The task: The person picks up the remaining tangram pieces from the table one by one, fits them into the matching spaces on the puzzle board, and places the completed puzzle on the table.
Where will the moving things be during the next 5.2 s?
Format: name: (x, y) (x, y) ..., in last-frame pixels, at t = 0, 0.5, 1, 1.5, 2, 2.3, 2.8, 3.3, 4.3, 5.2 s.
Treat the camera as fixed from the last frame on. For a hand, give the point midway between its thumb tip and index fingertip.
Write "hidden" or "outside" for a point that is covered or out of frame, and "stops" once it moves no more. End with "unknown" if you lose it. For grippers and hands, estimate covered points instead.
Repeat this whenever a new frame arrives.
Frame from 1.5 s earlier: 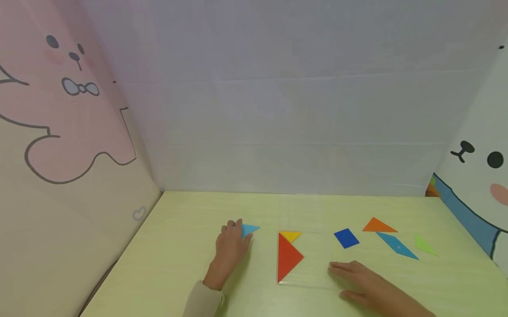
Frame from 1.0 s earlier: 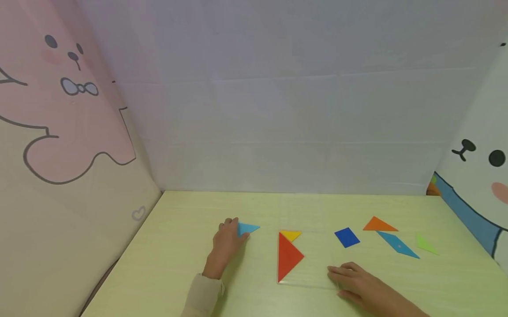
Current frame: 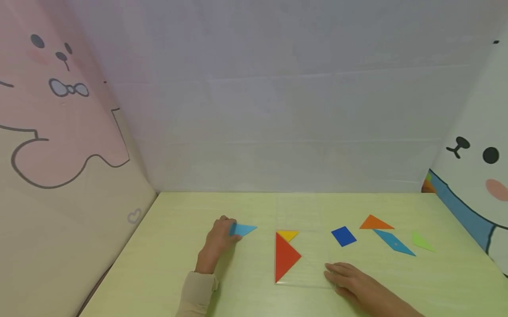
large light blue triangle piece: (238, 232) (238, 232) (237, 232) (238, 235) (242, 236) (246, 236) (254, 236) (264, 244) (282, 256) (295, 268)
left hand: (237, 230) (238, 230) (238, 230) (239, 228) (244, 230) (249, 229) (257, 230) (269, 237) (286, 249) (301, 261)

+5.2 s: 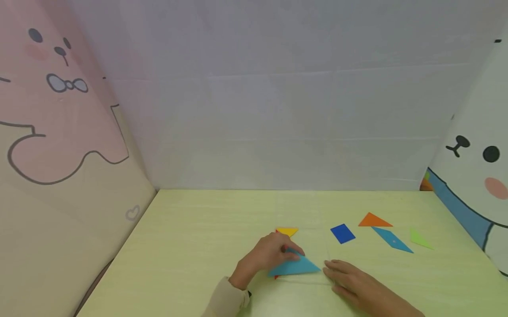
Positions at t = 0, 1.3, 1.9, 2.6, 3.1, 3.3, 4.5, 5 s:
large light blue triangle piece: (294, 265) (303, 271) (304, 271) stops
left hand: (300, 258) (309, 264) (311, 264) (310, 264) (309, 264) (308, 265) (306, 269) (303, 275)

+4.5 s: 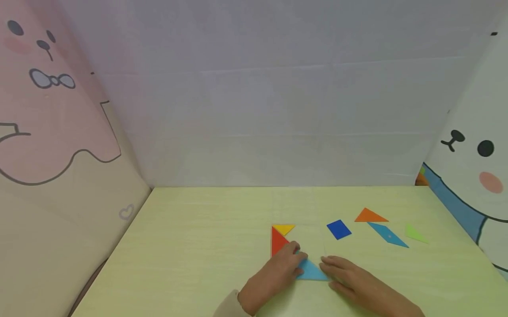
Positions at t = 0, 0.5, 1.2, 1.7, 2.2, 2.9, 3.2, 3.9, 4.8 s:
right hand: (320, 278) (320, 277) (320, 277) (321, 275) (322, 267) (335, 253) (343, 248) (359, 238) (379, 230)

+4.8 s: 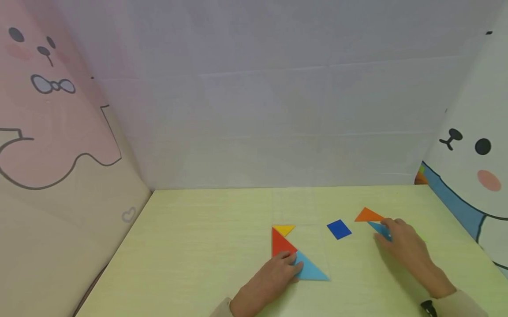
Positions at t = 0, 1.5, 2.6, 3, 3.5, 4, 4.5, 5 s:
blue parallelogram piece: (385, 232) (387, 232) (384, 234) (384, 238) (383, 239) (379, 239) (370, 239) (357, 241)
right hand: (379, 230) (386, 232) (383, 233) (380, 232) (377, 230) (373, 229) (366, 227) (355, 232)

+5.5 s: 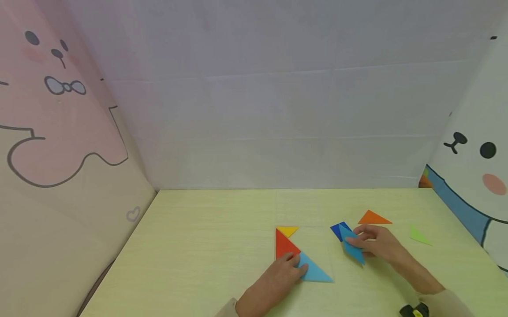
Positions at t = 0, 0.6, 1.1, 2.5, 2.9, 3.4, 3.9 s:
blue parallelogram piece: (352, 245) (339, 248) (332, 252) (324, 257) stops
right hand: (349, 238) (337, 243) (330, 247) (321, 254) (323, 256) stops

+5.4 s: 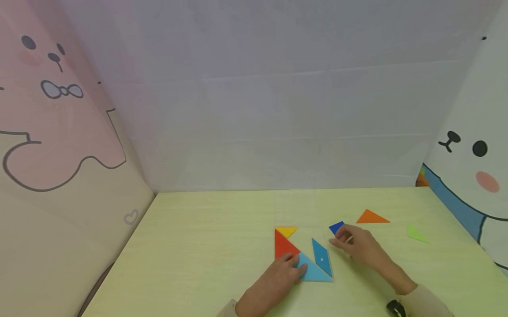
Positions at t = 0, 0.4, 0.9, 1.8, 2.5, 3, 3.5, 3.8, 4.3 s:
dark blue square piece: (337, 228) (337, 228) (342, 231) (341, 230) (339, 230) (337, 228) (332, 229) (326, 231) (317, 233)
right hand: (332, 241) (338, 237) (344, 231) (341, 233) (342, 230) (340, 227) (333, 227) (328, 229) (318, 231)

